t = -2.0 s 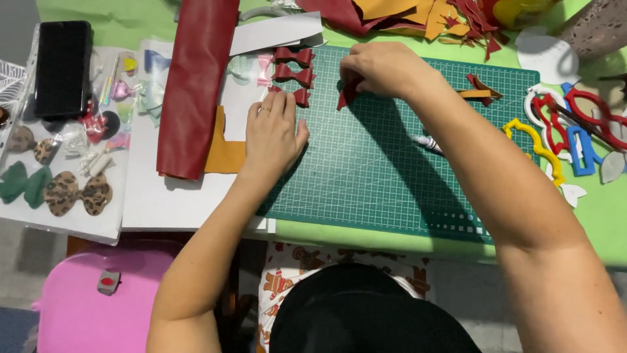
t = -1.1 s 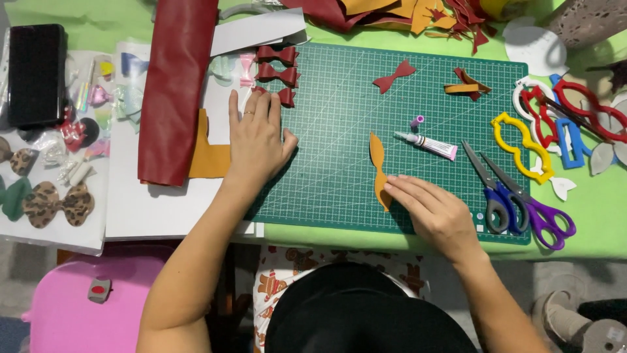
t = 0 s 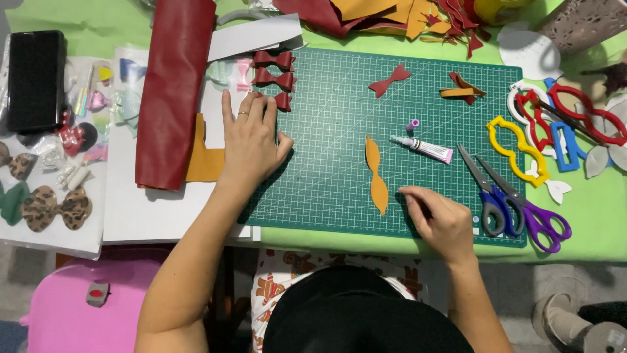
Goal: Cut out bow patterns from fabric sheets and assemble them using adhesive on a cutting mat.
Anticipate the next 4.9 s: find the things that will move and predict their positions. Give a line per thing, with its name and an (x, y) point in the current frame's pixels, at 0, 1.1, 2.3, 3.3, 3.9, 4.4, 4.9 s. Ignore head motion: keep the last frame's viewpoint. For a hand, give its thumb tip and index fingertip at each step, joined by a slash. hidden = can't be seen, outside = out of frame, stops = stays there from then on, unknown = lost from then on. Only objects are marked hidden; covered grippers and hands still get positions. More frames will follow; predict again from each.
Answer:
white and purple glue tube: (424, 148) (419, 146) (486, 164) (421, 193) (420, 193) (433, 181) (430, 168)
left hand: (281, 133)/(273, 101) (280, 134)/(272, 102) (276, 108)/(262, 72) (368, 228)/(384, 196) (369, 228)/(384, 197) (373, 191)/(375, 191) (372, 191)/(367, 192)
right hand: (408, 196)/(402, 192) (435, 161)/(438, 147) (500, 175)/(505, 166) (434, 180)/(433, 181) (435, 179)/(434, 180) (462, 169)/(459, 167) (452, 173)/(456, 158)

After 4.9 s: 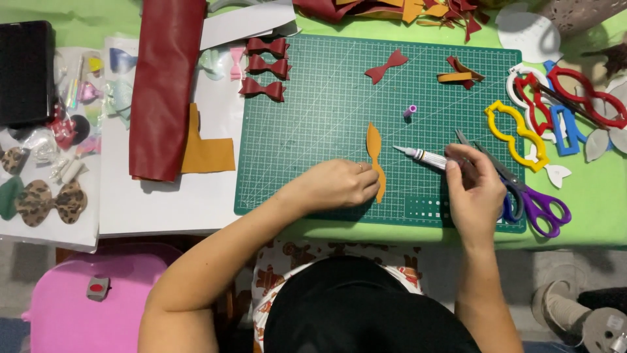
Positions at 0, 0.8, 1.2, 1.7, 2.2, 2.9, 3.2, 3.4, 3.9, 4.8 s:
white and purple glue tube: (428, 158) (427, 155) (427, 155) (427, 155) (427, 155) (427, 155) (427, 155) (427, 155) (429, 158) (435, 130)
left hand: (370, 183)/(365, 184) (370, 181)/(372, 180) (374, 188)/(376, 183) (375, 185)/(369, 185) (375, 187)/(379, 184) (379, 191)/(376, 181) (382, 192)/(379, 180) (383, 194)/(380, 180) (395, 215)/(385, 175) (379, 216)/(383, 179)
right hand: (451, 162)/(454, 147) (393, 184)/(389, 177) (386, 183)/(385, 182) (389, 181)/(390, 180) (386, 178)/(391, 180) (383, 177)/(391, 181) (383, 178)/(391, 182) (383, 177)/(392, 182) (434, 166)/(444, 160) (451, 138)/(456, 134)

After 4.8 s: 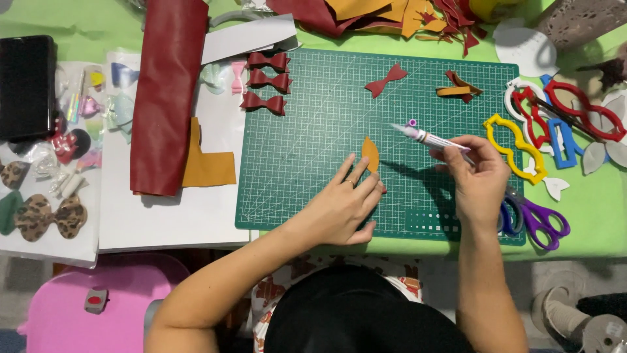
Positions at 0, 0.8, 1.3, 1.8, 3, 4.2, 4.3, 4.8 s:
red and mustard leather bow loop piece: (371, 160) (372, 162) (373, 164) (372, 163) (374, 163) (374, 169) (375, 171) (376, 175)
white and purple glue tube: (431, 139) (403, 133) (402, 133) (402, 132) (428, 155) (431, 149) stops
left hand: (376, 224)/(380, 187) (371, 225)/(381, 188) (371, 225)/(383, 188) (372, 225)/(382, 187) (373, 225)/(384, 187) (366, 218)/(379, 179) stops
right hand: (447, 146)/(452, 142) (418, 128)/(426, 125) (418, 129)/(427, 126) (419, 128)/(427, 125) (449, 153)/(450, 150) (380, 152)/(377, 147) (381, 154)/(378, 151) (384, 164)/(381, 162)

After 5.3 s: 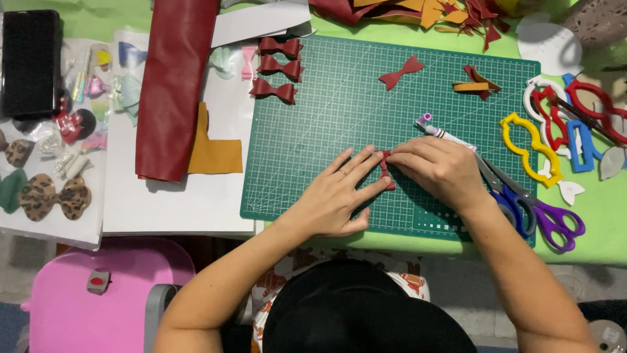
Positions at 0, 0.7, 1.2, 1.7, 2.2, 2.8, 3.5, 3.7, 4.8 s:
red and mustard leather bow loop piece: (385, 170) (385, 171) (384, 170) (384, 169) (383, 166) (383, 165) (387, 159) (376, 151) (390, 162)
red leather notched bow tail piece: (401, 73) (401, 73) (401, 73) (401, 73) (397, 66) (437, 113) (441, 166) (436, 169) (395, 170)
left hand: (368, 212)/(391, 181) (368, 212)/(391, 180) (374, 210)/(385, 166) (381, 201)/(379, 165) (386, 198)/(375, 169) (382, 170)/(374, 171) (384, 155)/(379, 162) (380, 156)/(381, 147) (400, 168)/(395, 160)
right hand: (395, 158)/(392, 158) (399, 170)/(393, 168) (403, 177)/(394, 171) (433, 99)/(431, 88) (405, 62)/(414, 51) (454, 120)/(470, 110) (457, 179)/(469, 164) (451, 182)/(463, 165) (398, 162)/(411, 153)

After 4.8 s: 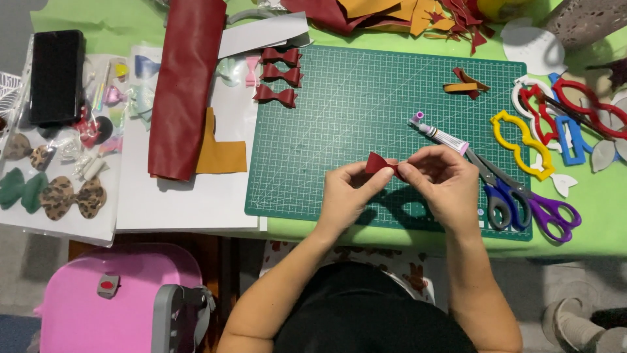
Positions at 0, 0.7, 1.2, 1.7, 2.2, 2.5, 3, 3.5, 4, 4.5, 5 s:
red and mustard leather bow loop piece: (390, 167) (361, 204) (377, 202) (378, 201) (378, 201) (378, 201) (377, 200) (382, 183) (400, 172) (400, 170) (395, 172)
white and purple glue tube: (442, 137) (441, 137) (447, 159) (431, 167) (427, 167) (426, 168) (432, 167) (426, 137) stops
left hand: (399, 170)/(394, 164) (362, 206)/(366, 199) (379, 204)/(374, 205) (382, 203)/(376, 198) (382, 205)/(377, 200) (382, 205)/(376, 200) (382, 204)/(377, 198) (385, 185)/(384, 184) (394, 175)/(395, 157) (390, 170)/(383, 171) (385, 168)/(373, 176)
right hand: (397, 166)/(409, 158) (444, 147)/(454, 136) (463, 164)/(463, 154) (451, 160)/(449, 158) (438, 160)/(440, 157) (437, 161)/(439, 160) (439, 161)/(445, 159) (447, 145)/(462, 127) (407, 173)/(419, 159) (416, 166)/(422, 155) (405, 171)/(414, 157)

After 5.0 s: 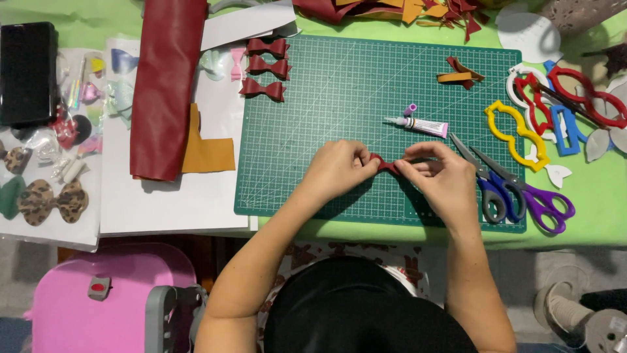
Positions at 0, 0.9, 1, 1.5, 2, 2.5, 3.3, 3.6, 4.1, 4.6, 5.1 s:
red and mustard leather bow loop piece: (388, 167) (386, 167) (386, 166) (387, 166) (388, 170) (390, 172) (391, 171) (389, 172) (391, 173) (372, 165) (269, 134)
red leather notched bow tail piece: (388, 170) (384, 170) (384, 170) (388, 170) (393, 170) (393, 172) (395, 175) (395, 177) (399, 176) (375, 169) (266, 140)
small bunch of red and mustard bow cutouts: (460, 75) (460, 75) (460, 75) (460, 75) (460, 75) (460, 75) (460, 75) (460, 75) (460, 75) (445, 72) (385, 64)
left hand: (378, 162)/(366, 171) (379, 167)/(363, 174) (377, 166)/(362, 174) (377, 185)/(388, 167) (383, 198)/(388, 170) (398, 202)/(390, 169) (381, 183)/(386, 169) (383, 176)/(386, 171) (385, 173)/(384, 185) (360, 163)/(361, 176) (255, 128)/(258, 137)
right hand: (399, 165)/(407, 151) (396, 166)/(407, 153) (395, 168)/(406, 156) (394, 166)/(403, 161) (418, 167)/(425, 160) (397, 182)/(397, 167) (399, 181)/(410, 156) (396, 184)/(409, 159) (469, 101)/(483, 81) (440, 77)/(456, 72) (385, 72)/(391, 62)

